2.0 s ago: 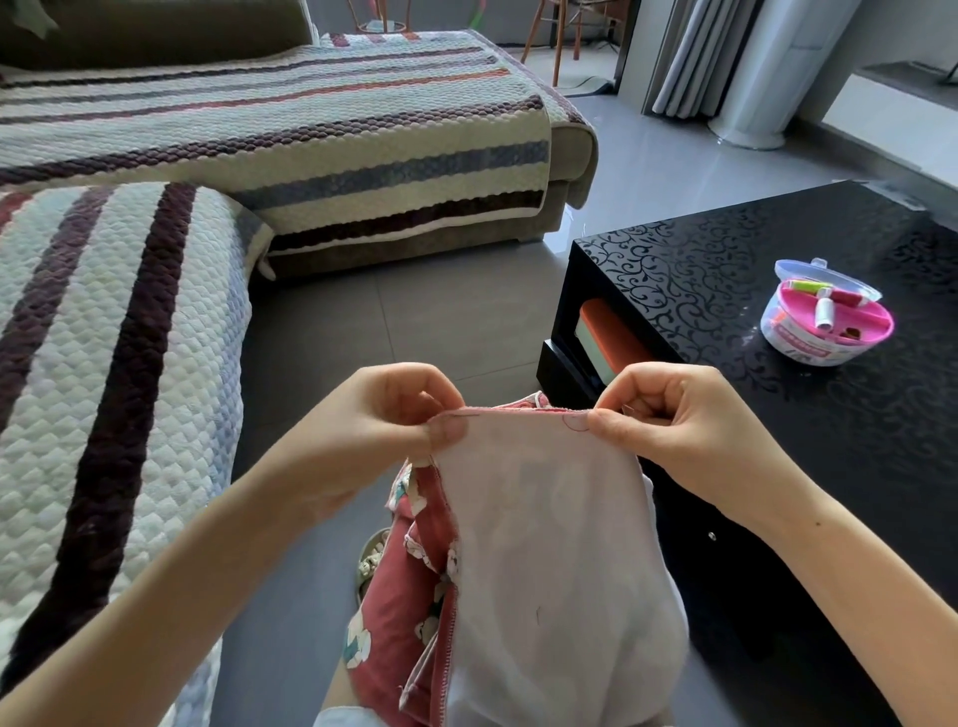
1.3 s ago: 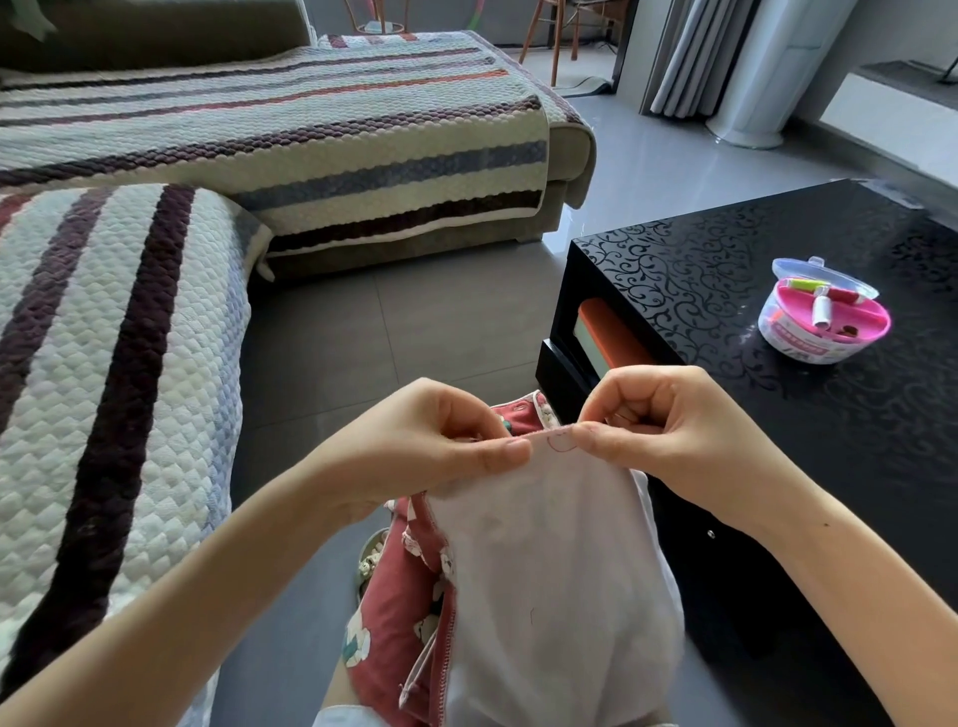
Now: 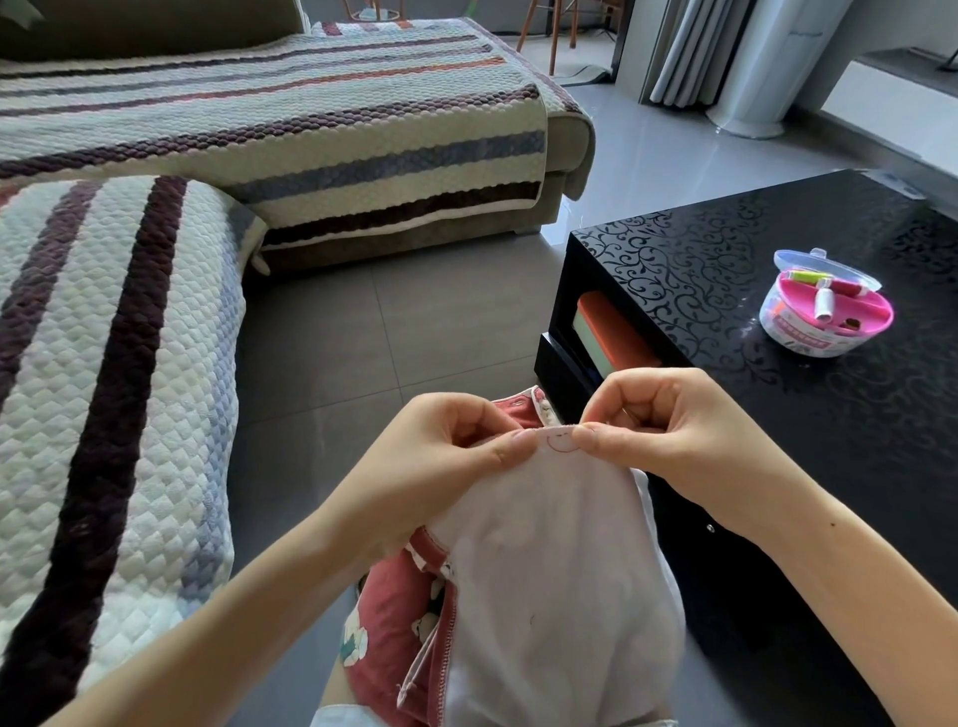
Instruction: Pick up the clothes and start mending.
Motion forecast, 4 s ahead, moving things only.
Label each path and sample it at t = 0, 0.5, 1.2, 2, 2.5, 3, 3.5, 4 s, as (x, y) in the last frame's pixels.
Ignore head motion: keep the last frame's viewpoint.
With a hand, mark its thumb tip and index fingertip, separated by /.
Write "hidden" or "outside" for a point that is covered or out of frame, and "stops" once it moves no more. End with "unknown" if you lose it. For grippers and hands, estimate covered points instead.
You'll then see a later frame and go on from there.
left hand: (552, 441)/(537, 456) (533, 434)/(542, 444) (520, 427)/(529, 435) (534, 443)/(541, 450) (530, 442)/(533, 456) (549, 450)/(550, 464) (550, 435)/(557, 454) (559, 419)/(560, 438)
right hand: (558, 446)/(586, 450) (555, 444)/(574, 451) (574, 450)/(563, 459) (564, 456)/(551, 463) (555, 445)/(549, 458) (547, 459)/(540, 464) (552, 454)/(548, 465) (551, 431)/(538, 421)

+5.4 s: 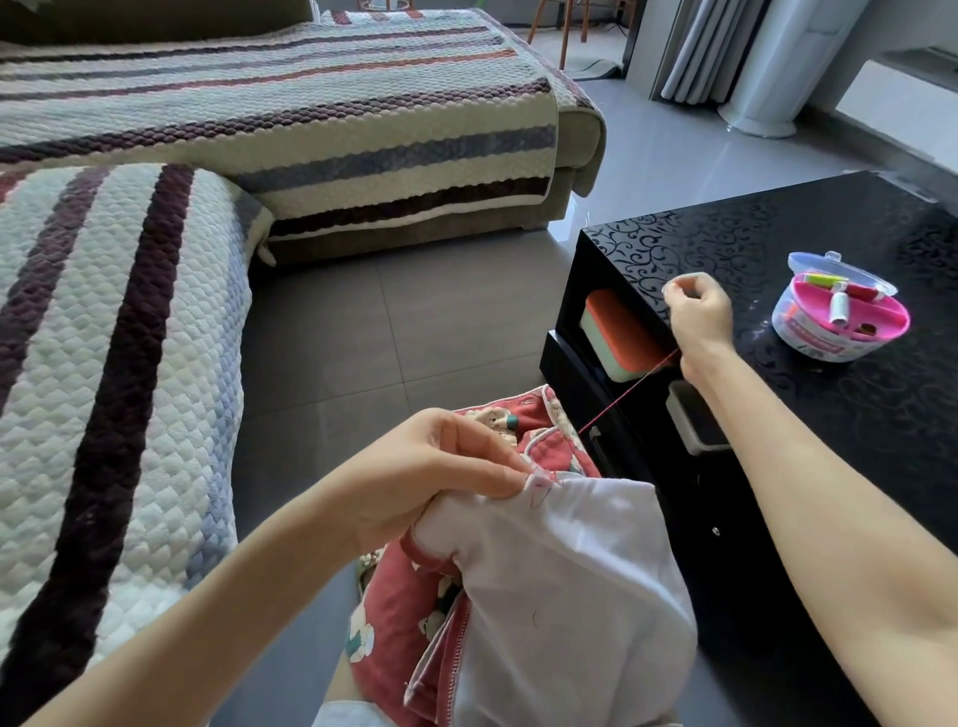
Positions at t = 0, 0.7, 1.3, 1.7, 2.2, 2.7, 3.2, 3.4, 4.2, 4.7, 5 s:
sewing needle with red thread: hidden hidden (638, 321) hidden hidden hidden hidden hidden (557, 461) stops
left hand: (529, 496)/(539, 493) (533, 494)/(543, 489) (539, 526)/(550, 526) (540, 510)/(547, 507) (544, 529)/(553, 525) (529, 502)/(537, 497) (529, 499)/(524, 510) (522, 481)/(520, 490) (527, 459)/(529, 469) (548, 473)/(542, 475) (535, 465)/(536, 476)
right hand: (666, 287)/(661, 291) (529, 465)/(530, 469) (654, 324)/(665, 331) (519, 456)/(534, 485) (550, 381)/(564, 395) (543, 496)/(551, 498) (564, 489)/(600, 492) (560, 465)/(574, 465) (580, 471)/(590, 486) (569, 470)/(586, 491) (578, 475)/(581, 491)

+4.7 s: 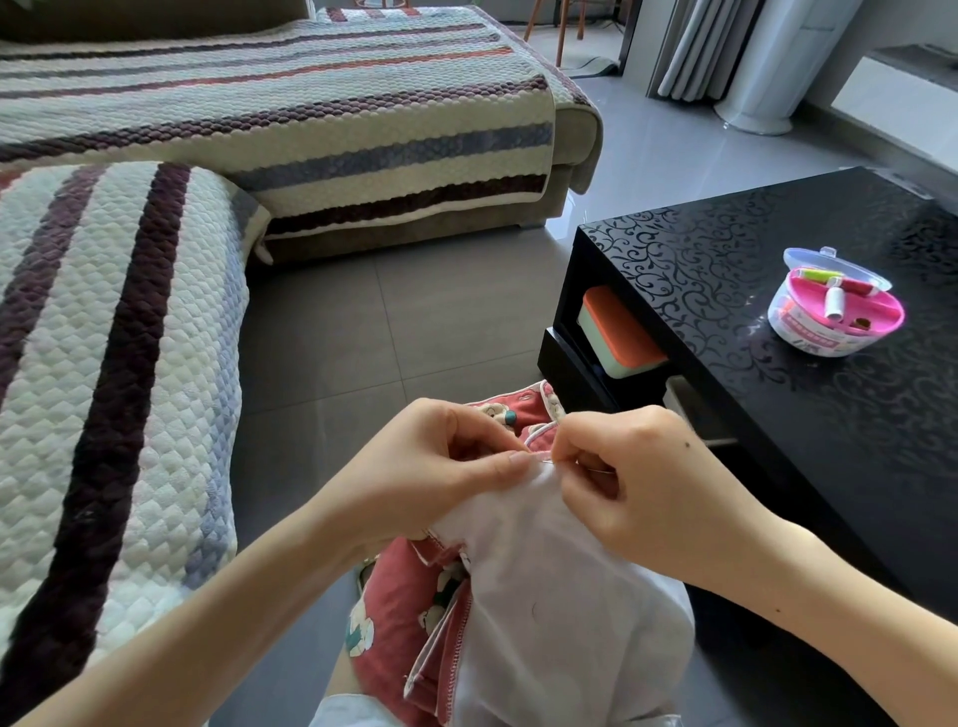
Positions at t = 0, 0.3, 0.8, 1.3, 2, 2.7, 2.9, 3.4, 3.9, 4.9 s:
sewing needle with red thread: (549, 457) (556, 458) (564, 458) hidden hidden (637, 314) (593, 319) hidden hidden hidden
left hand: (546, 465)/(539, 467) (533, 458)/(534, 468) (534, 461)/(544, 476) (544, 456)/(554, 473) (555, 438)/(558, 459) (558, 470)/(559, 491) (534, 480)/(537, 489) (546, 492)/(539, 497) (536, 487)/(544, 500) (547, 499)/(550, 505)
right hand: (566, 461)/(584, 483) (575, 467)/(578, 483) (580, 464)/(561, 461) (547, 465)/(554, 465) (549, 437)/(535, 427) (600, 357)/(592, 368) (587, 350)/(593, 359) (544, 385)/(536, 388) (531, 409)/(538, 415) (514, 426)/(535, 438)

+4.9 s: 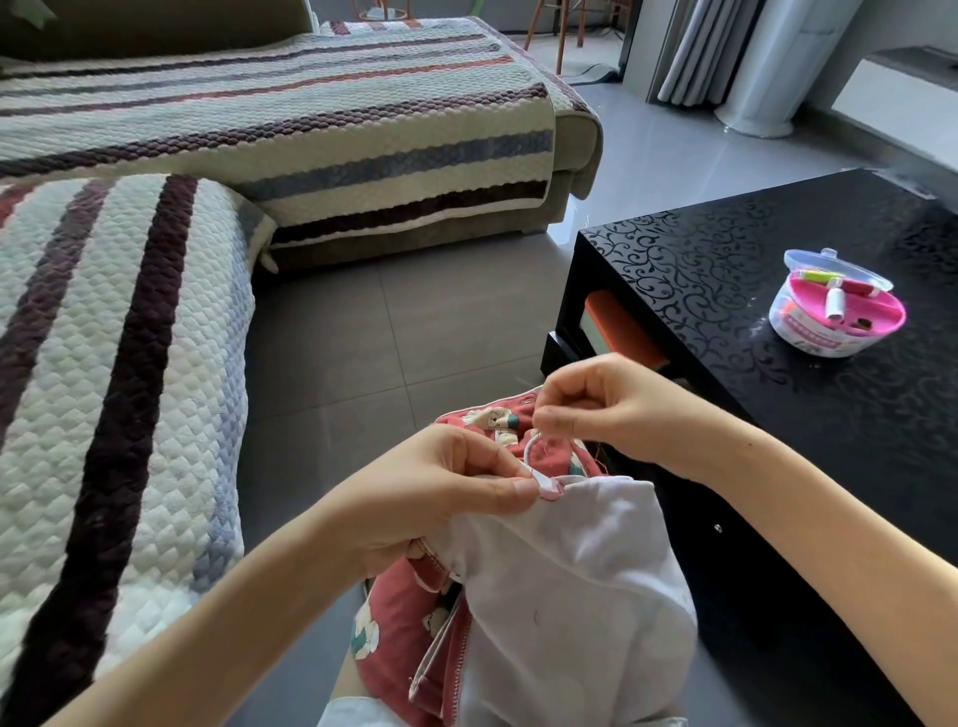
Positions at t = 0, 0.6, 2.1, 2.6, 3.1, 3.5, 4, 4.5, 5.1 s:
left hand: (546, 498)/(549, 504) (542, 489)/(543, 494) (520, 480)/(525, 495) (519, 481)/(526, 496) (529, 469)/(530, 481) (535, 472)/(533, 487) (531, 476)/(531, 493) (545, 466)/(540, 488) (536, 466)/(540, 478)
right hand: (514, 427)/(535, 439) (530, 480)/(542, 496) (570, 470)/(584, 493) (571, 468)/(594, 494) (570, 466)/(592, 489) (559, 469)/(563, 482) (568, 476)/(568, 484) (567, 474)/(564, 484) (559, 474)/(566, 492)

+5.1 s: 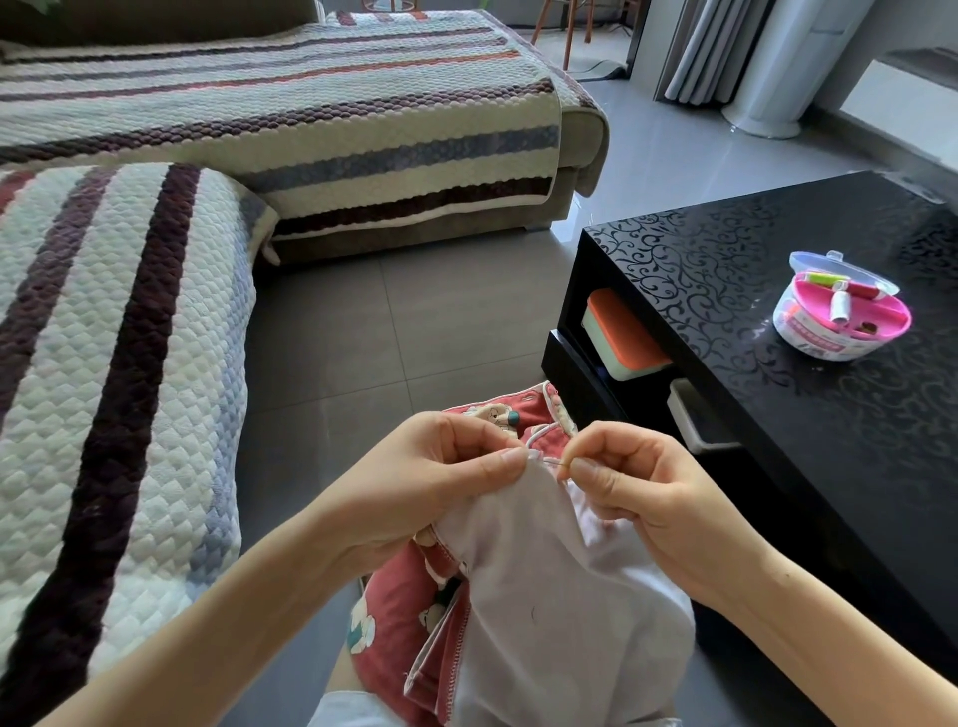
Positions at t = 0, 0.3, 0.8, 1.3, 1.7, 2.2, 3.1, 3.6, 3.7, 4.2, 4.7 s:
left hand: (536, 464)/(540, 476) (548, 462)/(544, 479) (569, 452)/(560, 476) (580, 444)/(562, 467) (535, 452)/(535, 478) (525, 501)/(542, 508) (542, 499)/(553, 506) (535, 493)/(548, 501) (541, 501)/(551, 502) (532, 498)/(551, 504) (529, 486)/(537, 494)
right hand: (559, 473)/(566, 491) (560, 475)/(565, 486) (562, 465)/(563, 476) (549, 439)/(552, 447) (559, 406)/(557, 422) (668, 340)/(656, 334) (558, 359)/(562, 372) (524, 427)/(504, 447) (529, 455)/(513, 470) (564, 369)/(576, 392) (549, 363)/(559, 384)

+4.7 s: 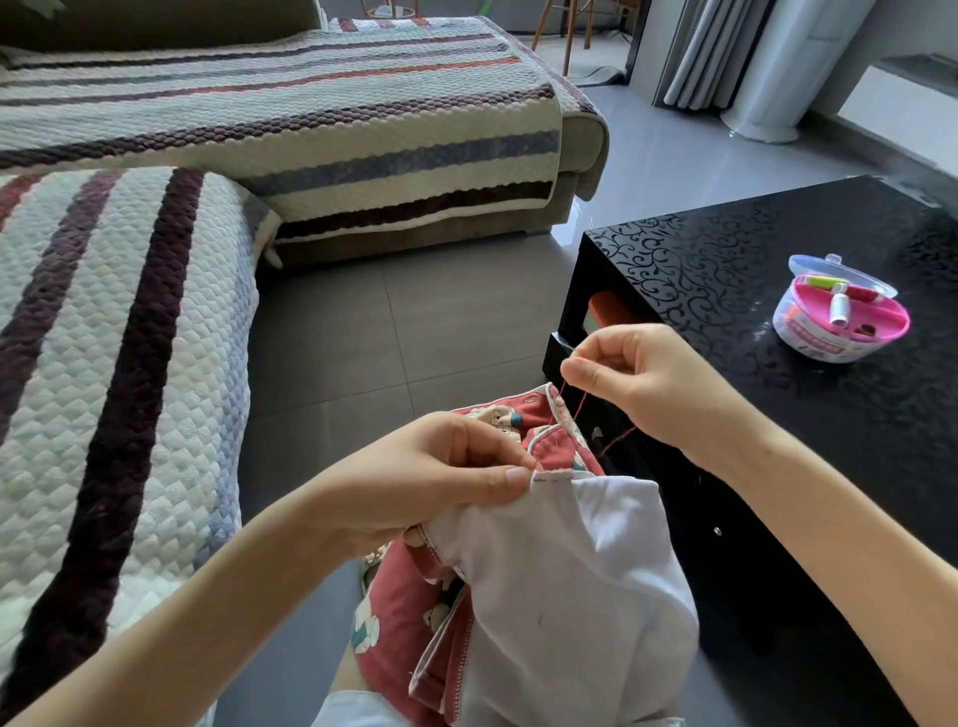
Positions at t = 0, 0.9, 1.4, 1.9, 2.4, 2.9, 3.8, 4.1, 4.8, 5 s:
red patterned garment with white lining: (533, 582) (538, 577) (538, 579) (540, 579) (544, 574) (547, 575) (551, 569) stops
left hand: (536, 484)/(543, 492) (540, 492)/(526, 495) (497, 486)/(494, 458) (491, 454)/(493, 440) (537, 416)/(506, 423) (556, 434)/(545, 433) (525, 412)/(524, 420) (564, 389)/(538, 415) (564, 424)/(564, 422) (557, 418)/(562, 422)
right hand: (553, 364)/(563, 384) (584, 484)/(594, 492) (588, 486)/(625, 481) (593, 480)/(634, 478) (581, 456)/(621, 463) (584, 477)/(620, 463) (573, 448)/(602, 459) (582, 436)/(608, 456) (579, 448)/(604, 462) (576, 441)/(603, 455)

